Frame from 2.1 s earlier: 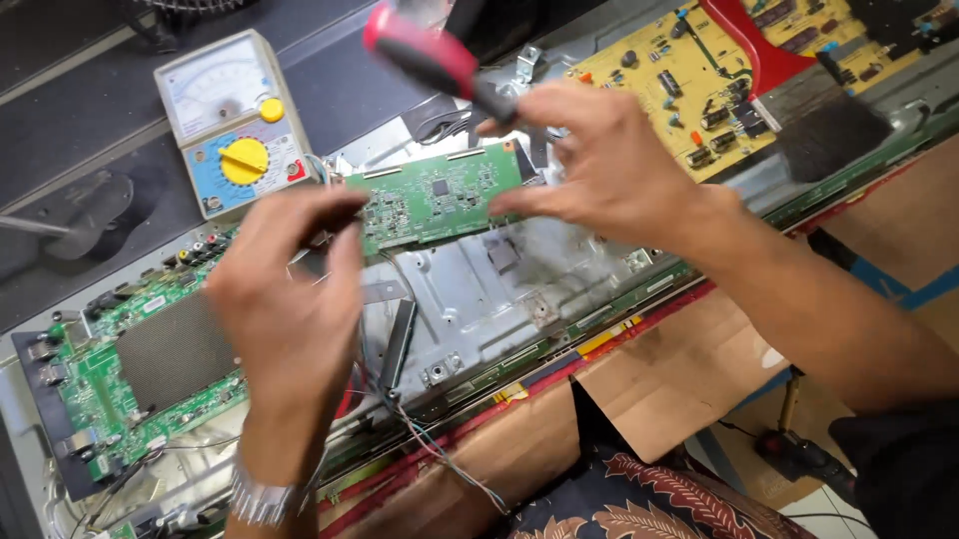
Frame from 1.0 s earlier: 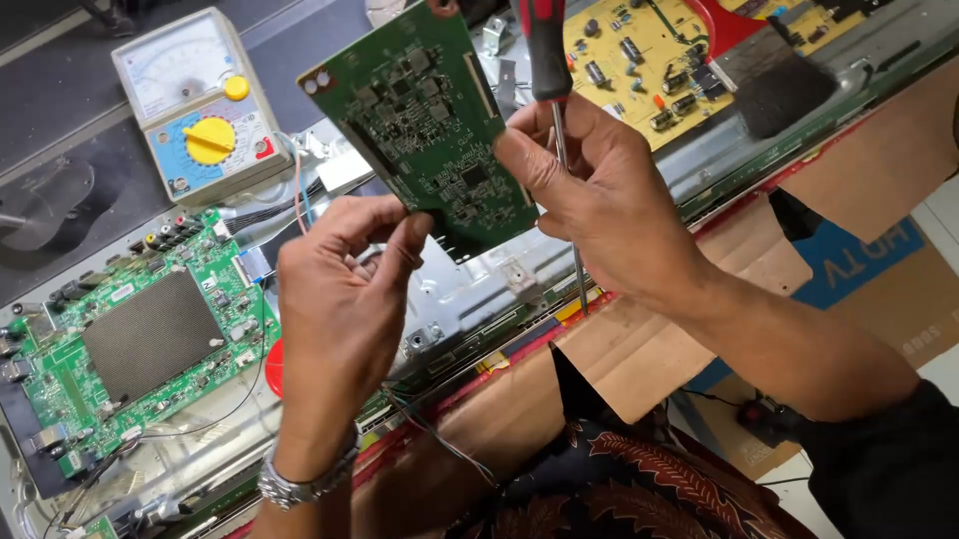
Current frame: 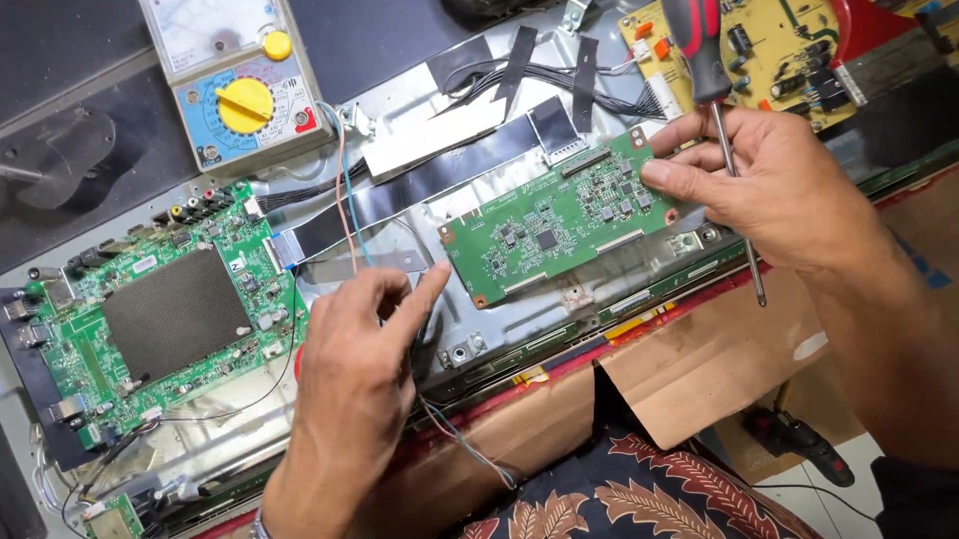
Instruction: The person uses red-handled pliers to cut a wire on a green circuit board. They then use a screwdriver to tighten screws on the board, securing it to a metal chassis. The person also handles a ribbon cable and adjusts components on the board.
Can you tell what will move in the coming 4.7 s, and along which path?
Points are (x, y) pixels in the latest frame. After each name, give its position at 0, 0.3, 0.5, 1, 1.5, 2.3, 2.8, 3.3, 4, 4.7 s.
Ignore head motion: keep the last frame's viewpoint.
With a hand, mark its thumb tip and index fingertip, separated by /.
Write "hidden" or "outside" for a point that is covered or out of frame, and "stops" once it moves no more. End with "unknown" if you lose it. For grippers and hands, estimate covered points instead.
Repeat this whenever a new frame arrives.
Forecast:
small green circuit board: (557, 219) (550, 223) (550, 221) (606, 236) (611, 205) (549, 217) (550, 215) (545, 212) (542, 223) (581, 221)
red and black screwdriver: (710, 87) (694, 90) (691, 88) (754, 83) (797, 64) (686, 89) (682, 92) (680, 89) (774, 63) (730, 235)
left hand: (403, 327)/(438, 258) (412, 323)/(450, 273) (412, 324)/(452, 271) (410, 271)/(448, 223) (401, 254)/(419, 201) (431, 295)/(455, 254) (417, 299)/(454, 256) (419, 301)/(453, 253) (420, 317)/(452, 261) (499, 238)/(481, 166)
right hand: (647, 172)/(650, 153) (636, 176)/(638, 161) (635, 178)/(638, 164) (700, 184)/(693, 163) (717, 162)/(717, 137) (638, 177)/(638, 164) (636, 175)/(639, 155) (630, 174)/(636, 160) (730, 126)/(710, 103) outside/(838, 186)

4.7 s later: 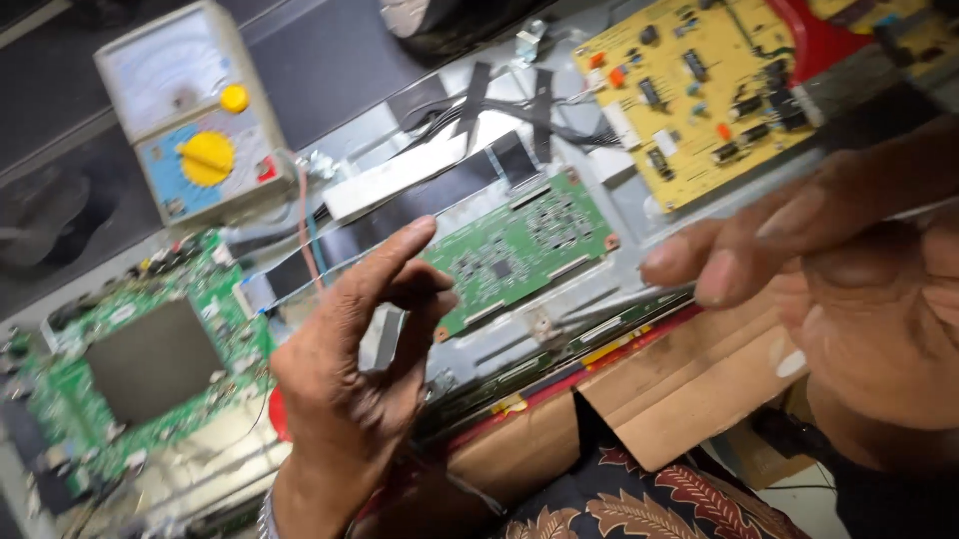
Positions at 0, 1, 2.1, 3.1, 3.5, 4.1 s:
red and black screwdriver: (659, 295) (480, 386) (365, 312) (376, 321) (384, 315) (361, 329)
left hand: (448, 290)/(417, 229) (406, 393)/(381, 327) (422, 348)/(428, 342) (425, 350)/(428, 345) (425, 348)/(428, 342) (424, 355)/(416, 353)
right hand: (919, 214)/(762, 245) (403, 469)/(369, 433) (377, 371)/(361, 337) (376, 375)/(371, 349) (380, 372)/(380, 342) (354, 385)/(392, 350)

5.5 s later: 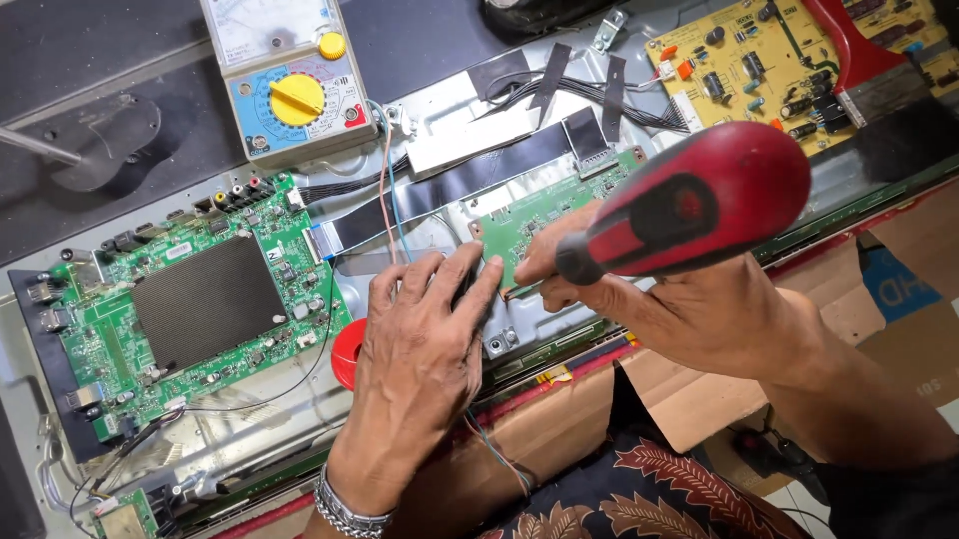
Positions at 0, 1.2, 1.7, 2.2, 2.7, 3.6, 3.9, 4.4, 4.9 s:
red and black screwdriver: (592, 252) (598, 208) (579, 117) (666, 84) (875, 87) (953, 2) (930, 1) outside outside
left hand: (467, 316)/(496, 259) (462, 322)/(501, 250) (479, 307)/(498, 260) (501, 228)/(475, 178) (575, 198)/(567, 190) (667, 176)/(697, 112) (684, 184)/(677, 121) (620, 231)/(655, 170) (627, 242)/(655, 170)
right hand: (556, 295)/(530, 268) (535, 258)/(533, 236) (521, 160)/(513, 142) (588, 138)/(570, 123) (742, 139)/(728, 118) (830, 82)/(841, 50) (818, 75)/(829, 54) (792, 45)/(792, 25) (763, 44)/(768, 32)

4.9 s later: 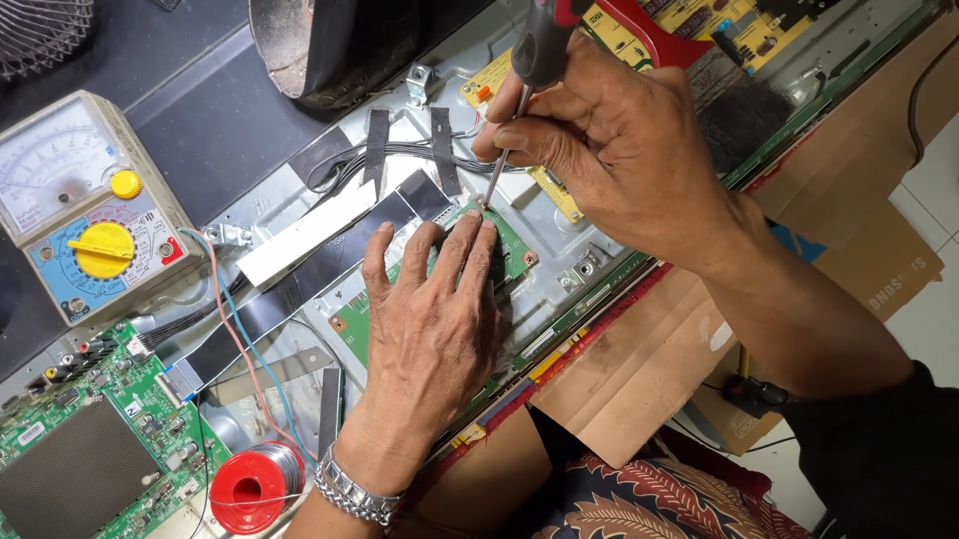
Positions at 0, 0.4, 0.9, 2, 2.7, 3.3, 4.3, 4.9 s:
red and black screwdriver: (539, 57) (520, 78) (498, 57) (514, 65) (416, 178) (419, 213) (454, 294) (240, 256)
left hand: (488, 298)/(488, 224) (486, 295)/(488, 224) (483, 297)/(488, 223) (454, 297)/(475, 233) (270, 346)/(270, 324) (330, 339)/(305, 334) (304, 388)/(295, 382) (326, 341)/(308, 320)
right hand: (490, 126)/(499, 106) (477, 146)/(489, 116) (463, 148)/(457, 126) (465, 158)/(487, 148) (345, 256)/(342, 228) (331, 302)/(331, 273) (323, 398)/(310, 367) (243, 342)/(226, 305)

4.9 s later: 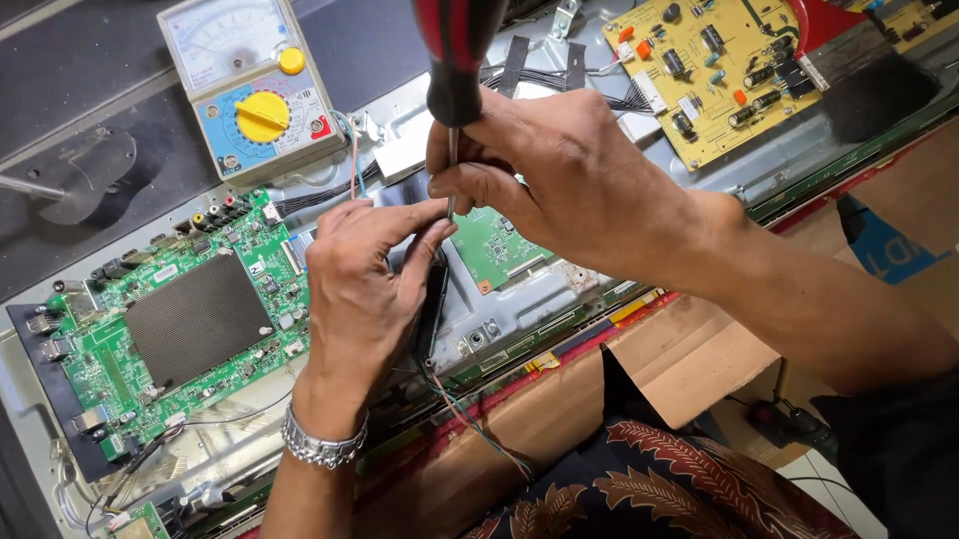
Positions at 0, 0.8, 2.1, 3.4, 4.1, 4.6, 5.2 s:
red and black screwdriver: (454, 96) (436, 108) (419, 175) hidden outside stops
long black ribbon cable: (402, 192) (402, 192) (402, 192) (402, 192) (426, 187) (420, 189) (415, 189)
left hand: (454, 229)/(444, 205) (450, 222)/(446, 207) (423, 231)/(411, 249) (532, 160)/(530, 150) (533, 163)/(537, 151) (540, 153)/(530, 129) (539, 150)/(527, 122)
right hand: (430, 182)/(429, 141) (428, 180)/(417, 139) (411, 236)/(448, 192) outside (588, 111)/(578, 125) (562, 114)/(566, 107) (558, 111)/(568, 102)

